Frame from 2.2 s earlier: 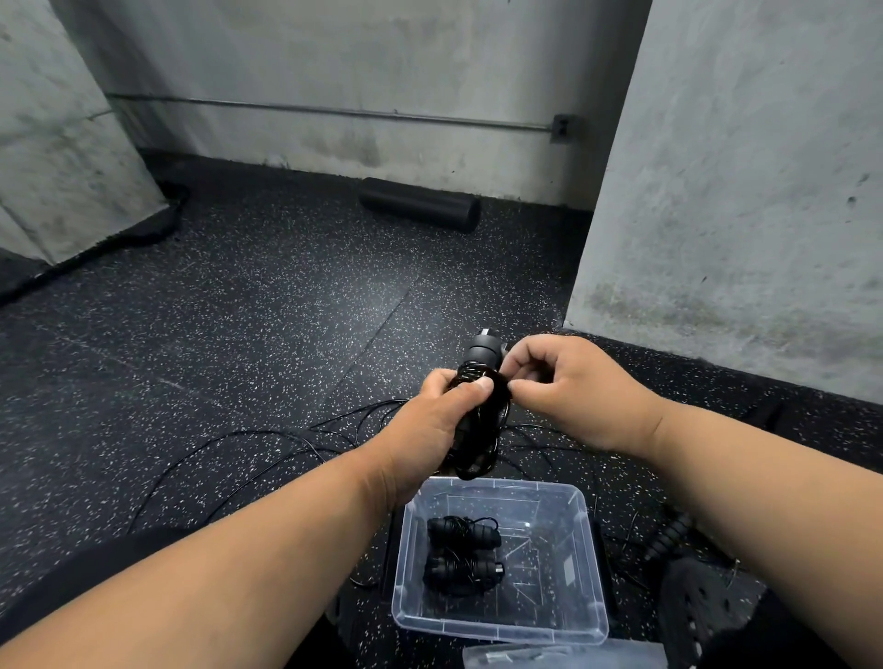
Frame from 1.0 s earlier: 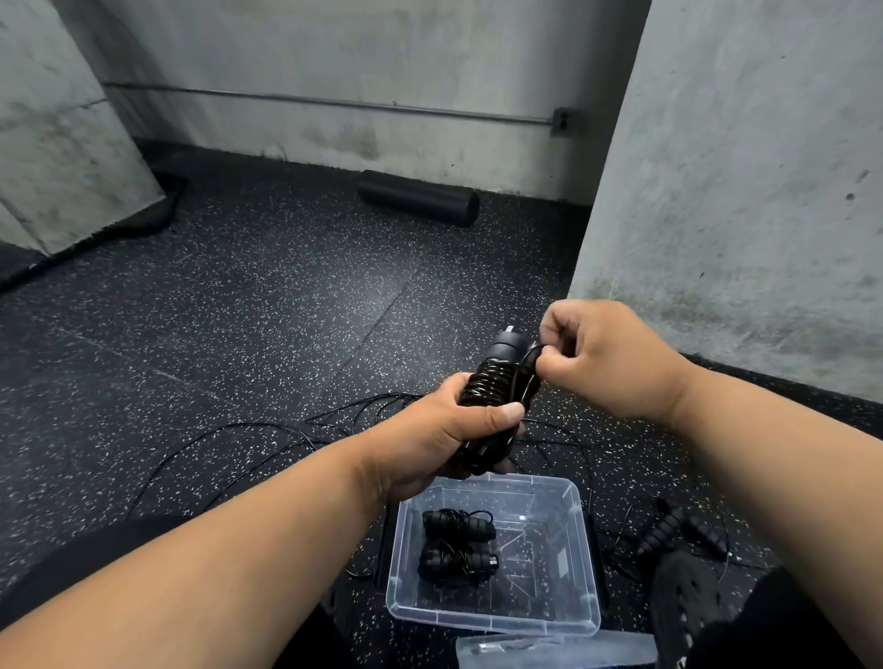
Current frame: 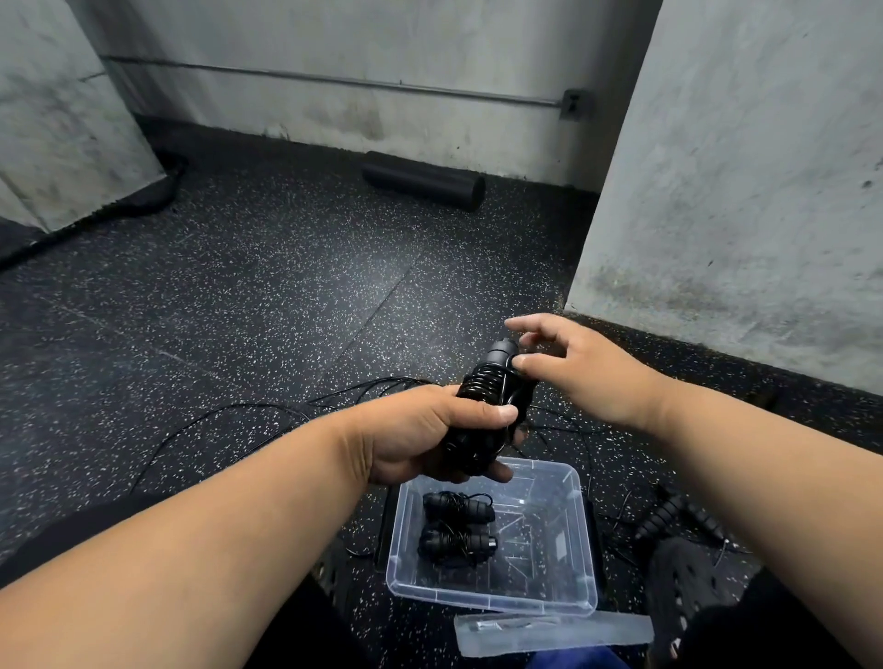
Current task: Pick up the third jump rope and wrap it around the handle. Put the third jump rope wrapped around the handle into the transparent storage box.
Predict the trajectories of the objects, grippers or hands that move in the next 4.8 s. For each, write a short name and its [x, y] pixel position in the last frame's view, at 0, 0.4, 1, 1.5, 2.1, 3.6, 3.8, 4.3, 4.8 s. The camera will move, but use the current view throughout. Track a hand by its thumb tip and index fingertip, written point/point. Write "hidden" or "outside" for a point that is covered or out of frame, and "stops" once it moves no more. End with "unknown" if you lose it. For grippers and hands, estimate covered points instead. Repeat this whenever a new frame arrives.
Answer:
black jump rope: [488, 404] [441, 458] [441, 524] [441, 503] [445, 493] [427, 491] [424, 491] [423, 500] [437, 495]
black jump rope: [457, 545] [457, 545] [457, 545] [457, 545] [457, 545] [457, 545] [457, 545] [457, 545] [438, 539]
left hand: [512, 418]/[513, 413] [438, 453]/[416, 387] [442, 449]/[416, 416] [441, 437]/[420, 420] [445, 442]/[425, 424] [422, 455]/[410, 430] [422, 450]/[407, 429] [422, 449]/[410, 430] [429, 444]/[415, 429]
right hand: [513, 359]/[502, 328] [498, 459]/[507, 438] [475, 548]/[485, 558] [464, 542]/[469, 565] [471, 552]/[473, 552] [437, 573]/[435, 544] [435, 573]/[438, 542] [438, 575]/[436, 553] [478, 546]/[442, 538]

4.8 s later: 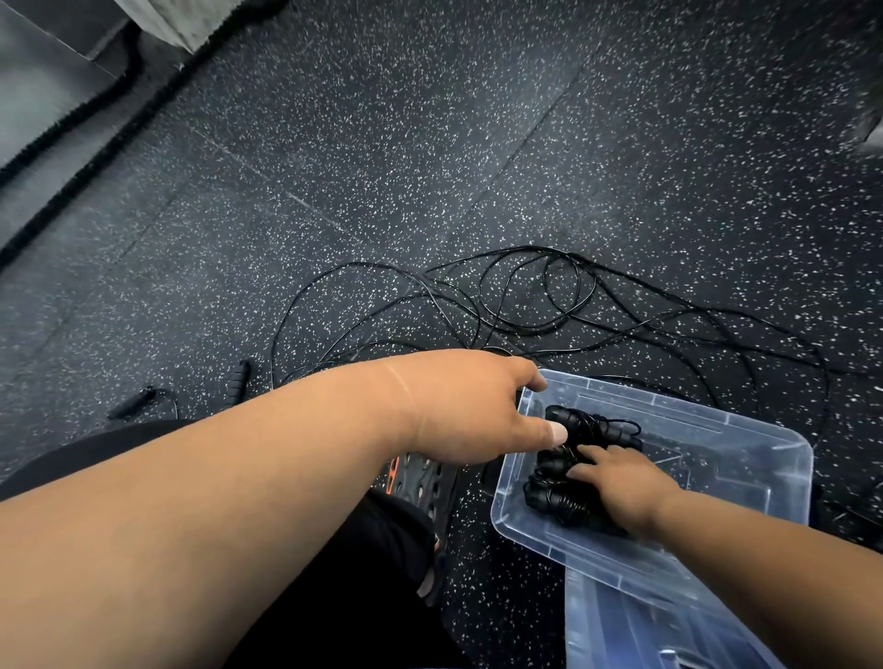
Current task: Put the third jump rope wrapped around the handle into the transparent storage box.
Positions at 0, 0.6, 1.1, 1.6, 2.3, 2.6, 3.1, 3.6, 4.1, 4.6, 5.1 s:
black jump rope: [568, 502] [580, 490] [580, 490] [580, 490] [580, 490] [580, 490] [580, 490] [580, 490] [583, 482] [583, 482] [571, 484]
black jump rope: [560, 463] [577, 459] [582, 452] [586, 448] [591, 453] [590, 454] [589, 450] [593, 450] [584, 441] stops
left hand: [568, 427]/[549, 375] [566, 418]/[548, 369] [560, 426]/[549, 378] [571, 445]/[558, 393] [578, 447]/[562, 399] [581, 450]/[562, 401] [589, 447]/[568, 398] [599, 442]/[572, 401] [595, 442]/[570, 401] [587, 450]/[569, 403] [590, 448]/[571, 400]
right hand: [613, 493]/[565, 467] [622, 474]/[586, 446] [634, 475]/[611, 448] [612, 459]/[609, 435] [590, 468]/[606, 445] [612, 485]/[608, 447] [605, 468]/[606, 435] [601, 461]/[608, 439] [589, 504]/[596, 479] [597, 490]/[598, 483] [606, 480]/[559, 457]

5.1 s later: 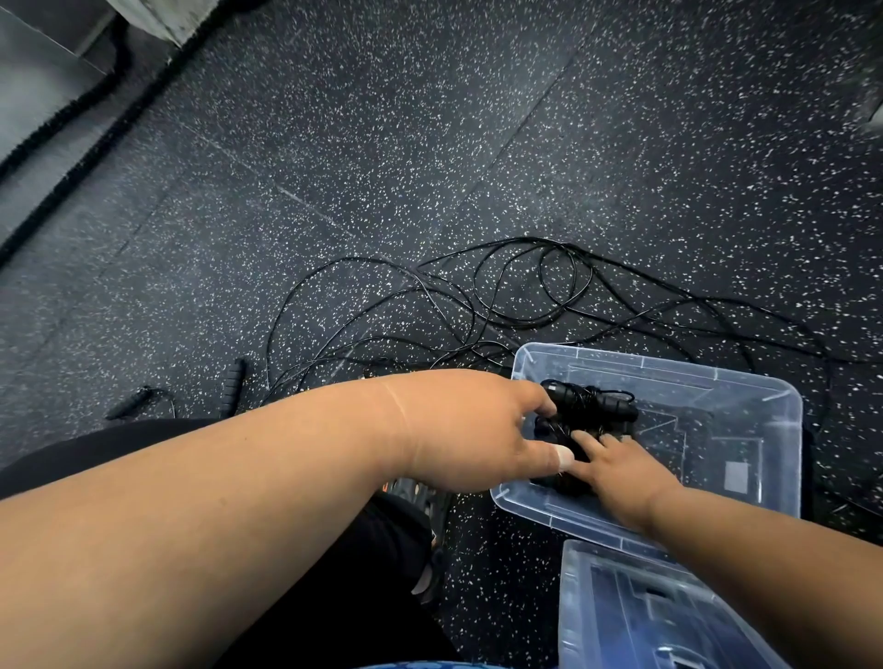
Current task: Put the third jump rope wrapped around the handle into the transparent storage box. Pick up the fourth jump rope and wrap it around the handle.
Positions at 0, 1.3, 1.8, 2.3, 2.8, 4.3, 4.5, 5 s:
black jump rope: [542, 292] [542, 292] [542, 292] [597, 260] [591, 297] hidden hidden hidden
left hand: [577, 451]/[561, 399] [531, 374]/[512, 330] [537, 376]/[520, 333] [545, 380]/[529, 337] [558, 377]/[531, 312] outside outside outside
right hand: [603, 475]/[555, 452] [611, 316]/[600, 323] [643, 346]/[648, 353] [651, 336]/[649, 335] [652, 274]/[619, 267] outside outside [781, 448]/[639, 289]

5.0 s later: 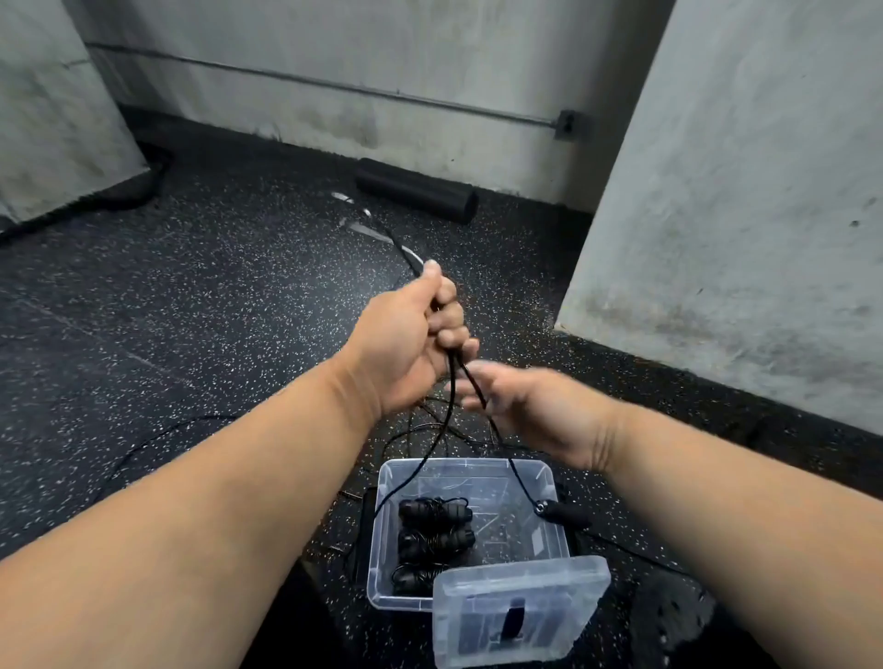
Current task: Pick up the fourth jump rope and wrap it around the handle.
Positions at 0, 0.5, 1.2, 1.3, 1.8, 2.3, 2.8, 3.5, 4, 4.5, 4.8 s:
black jump rope: [453, 359] [503, 358] [470, 352] [481, 346] [504, 361] [466, 367] [456, 362] [537, 323] [493, 343] [504, 345] [536, 335]
left hand: [436, 266]/[447, 297] [470, 348]/[484, 362] [444, 291]/[471, 318] [442, 275]/[478, 295] [455, 340]/[461, 351] [453, 301]/[480, 334] [399, 257]/[442, 272] [419, 377]/[420, 403] [424, 258]/[465, 267] [416, 266]/[454, 280] [486, 428]/[476, 435]
right hand: [488, 412]/[443, 375] [495, 303]/[490, 350] [515, 309]/[483, 341] [499, 317]/[465, 338] [495, 315]/[489, 363] [477, 386]/[460, 354] [449, 402]/[429, 409] [522, 279]/[490, 285] [445, 393]/[433, 382] [470, 333]/[471, 384] [520, 277]/[509, 329]

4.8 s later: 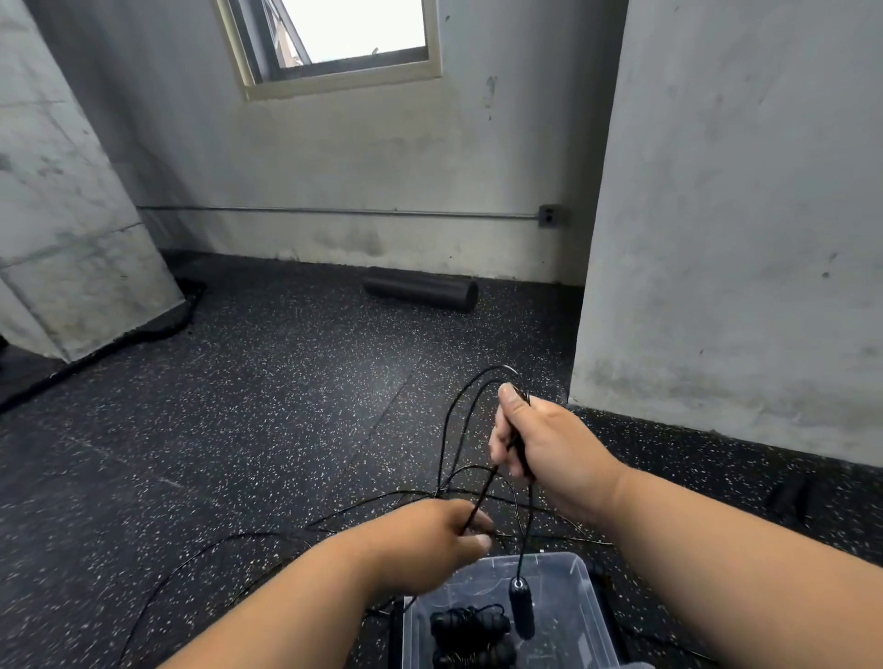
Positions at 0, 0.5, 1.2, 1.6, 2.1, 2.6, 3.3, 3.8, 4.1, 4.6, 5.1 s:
black jump rope: [504, 448] [504, 463] [485, 471] [496, 462] [471, 482] [485, 448] [485, 435] [493, 459] [489, 459] [459, 515] [455, 500]
left hand: [494, 528]/[487, 535] [456, 446]/[473, 467] [459, 409]/[489, 412] [474, 516]/[480, 518] [450, 415]/[477, 409] [472, 515]/[479, 515] [385, 432]/[378, 452] [500, 523]/[502, 494] [503, 521]/[505, 547] [423, 406]/[442, 429] [354, 384]/[383, 395]
right hand: [499, 383]/[496, 432] [489, 401]/[477, 415] [474, 463]/[462, 484] [487, 398]/[478, 438] [469, 481]/[450, 471] [490, 383]/[476, 415] [493, 396]/[478, 407] [502, 353]/[488, 368] [498, 340]/[479, 356] [490, 471]/[453, 455] [456, 499]/[442, 480]

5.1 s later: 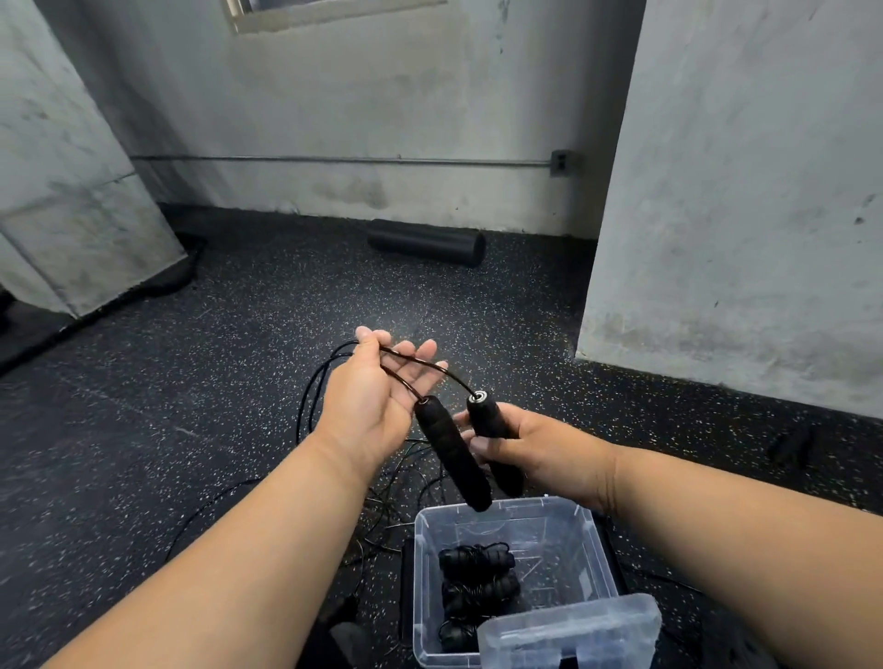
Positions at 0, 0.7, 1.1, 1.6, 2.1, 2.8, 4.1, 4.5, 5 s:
black jump rope: [466, 441] [463, 466] [482, 472] [498, 412] [489, 446] [442, 341] [504, 465] [511, 490] [525, 474]
left hand: [362, 328]/[392, 339] [363, 346]/[389, 354] [372, 348]/[395, 358] [459, 390]/[440, 402] [481, 481]/[473, 452] [477, 383]/[467, 368] [467, 524]/[457, 468] [475, 571]/[476, 499] [496, 544]/[490, 456]
right hand: [467, 440]/[453, 422] [449, 463]/[438, 462] [475, 471]/[445, 485] [517, 438]/[521, 412] [504, 469]/[495, 417] [447, 489]/[433, 493] [487, 441]/[511, 410] [482, 462]/[536, 402] [490, 413]/[551, 395]

